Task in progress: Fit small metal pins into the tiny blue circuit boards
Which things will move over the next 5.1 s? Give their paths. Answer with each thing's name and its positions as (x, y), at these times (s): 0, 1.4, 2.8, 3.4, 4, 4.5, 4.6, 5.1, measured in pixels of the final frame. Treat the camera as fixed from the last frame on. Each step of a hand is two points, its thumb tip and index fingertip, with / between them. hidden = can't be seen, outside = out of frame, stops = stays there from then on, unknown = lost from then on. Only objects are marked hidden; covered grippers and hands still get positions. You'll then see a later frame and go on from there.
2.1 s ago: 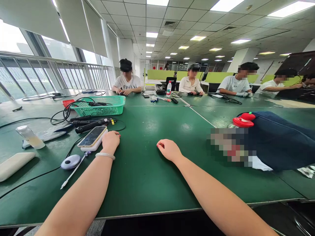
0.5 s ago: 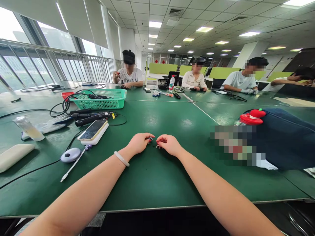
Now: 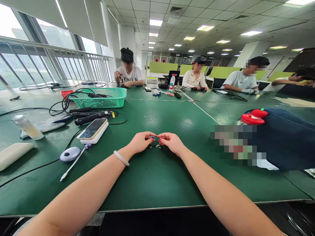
left hand: (153, 140)/(156, 137) (156, 140)/(160, 136) (154, 140)/(155, 134) (156, 144)/(155, 138) (150, 139)/(148, 135) (155, 143)/(152, 138) stops
right hand: (159, 141)/(158, 138) (160, 138)/(159, 139) (159, 140)/(158, 142) (159, 139)/(157, 141) (153, 146)/(153, 148) (159, 139)/(156, 142) stops

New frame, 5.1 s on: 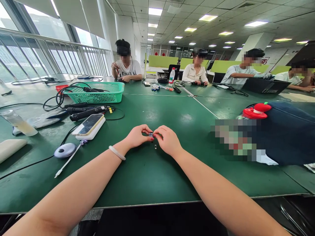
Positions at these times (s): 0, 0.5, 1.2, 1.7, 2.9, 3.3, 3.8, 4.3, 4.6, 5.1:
small metal pin: (156, 147) (156, 147) (156, 147) (156, 147) (156, 147) (156, 147) (154, 139) hidden hidden hidden
right hand: (157, 134)/(154, 136) (154, 140)/(154, 143) (157, 133)/(158, 137) (156, 141)/(155, 141) (152, 139)/(154, 141) (156, 141)/(156, 142) (159, 138)/(159, 140) (156, 135)/(156, 138) (157, 135)/(155, 138) (156, 134)/(154, 134)

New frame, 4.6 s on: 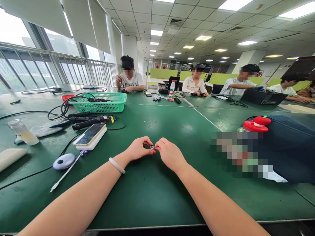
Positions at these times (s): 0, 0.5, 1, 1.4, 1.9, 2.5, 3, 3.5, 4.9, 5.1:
left hand: (156, 153)/(151, 147) (155, 151)/(151, 146) (152, 146)/(148, 143) (152, 147)/(148, 142) (154, 147)/(148, 143) (155, 149)/(150, 144) (156, 150)/(150, 145) (155, 150)/(150, 145) (117, 136)/(115, 135) (118, 132)/(117, 134)
right hand: (158, 147)/(157, 150) (158, 146)/(156, 146) (154, 157)/(153, 156) (154, 158)/(153, 161) (159, 147)/(155, 140) (161, 146)/(157, 141) (159, 146)/(156, 142) (158, 146)/(155, 142) (159, 147)/(157, 149) (159, 147)/(157, 150)

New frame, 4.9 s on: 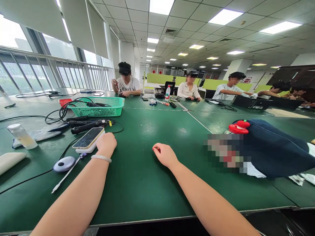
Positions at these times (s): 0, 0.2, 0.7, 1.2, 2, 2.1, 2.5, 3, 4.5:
left hand: (116, 139)/(114, 138) (116, 136)/(115, 137) (144, 141)/(147, 141) (143, 142)/(146, 145) (151, 151)/(155, 145) (151, 151)/(155, 145) (151, 152)/(156, 143) (151, 151)/(156, 143) (148, 147)/(151, 146)
right hand: (155, 148)/(153, 151) (155, 149)/(153, 151) (151, 155)/(151, 151) (152, 155)/(151, 157) (154, 148)/(153, 151) (154, 147)/(153, 151) (155, 146)/(154, 150) (155, 146)/(153, 149) (154, 154)/(155, 156)

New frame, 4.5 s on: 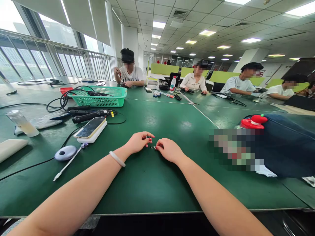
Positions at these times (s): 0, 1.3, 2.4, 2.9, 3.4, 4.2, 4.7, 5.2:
left hand: (151, 140)/(154, 138) (149, 140)/(154, 136) (153, 144)/(155, 140) (154, 143)/(156, 138) (150, 139)/(151, 135) (154, 145)/(154, 140) (150, 137)/(149, 133) (155, 142)/(152, 137)
right hand: (158, 147)/(158, 149) (157, 147)/(157, 150) (157, 140)/(157, 141) (156, 140)/(157, 145) (157, 148)/(157, 151) (157, 142)/(155, 141) (152, 146)/(151, 148) (158, 138)/(157, 139)

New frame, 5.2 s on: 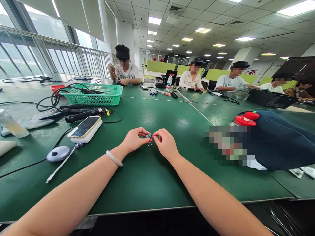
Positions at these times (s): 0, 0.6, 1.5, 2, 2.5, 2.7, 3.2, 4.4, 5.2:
right hand: (155, 136)/(154, 138) (155, 136)/(154, 138) (152, 144)/(150, 142) (154, 144)/(153, 148) (154, 145)/(150, 149) (151, 147)/(151, 149) (158, 146)/(157, 148) (155, 140)/(154, 142) (156, 139)/(154, 140)

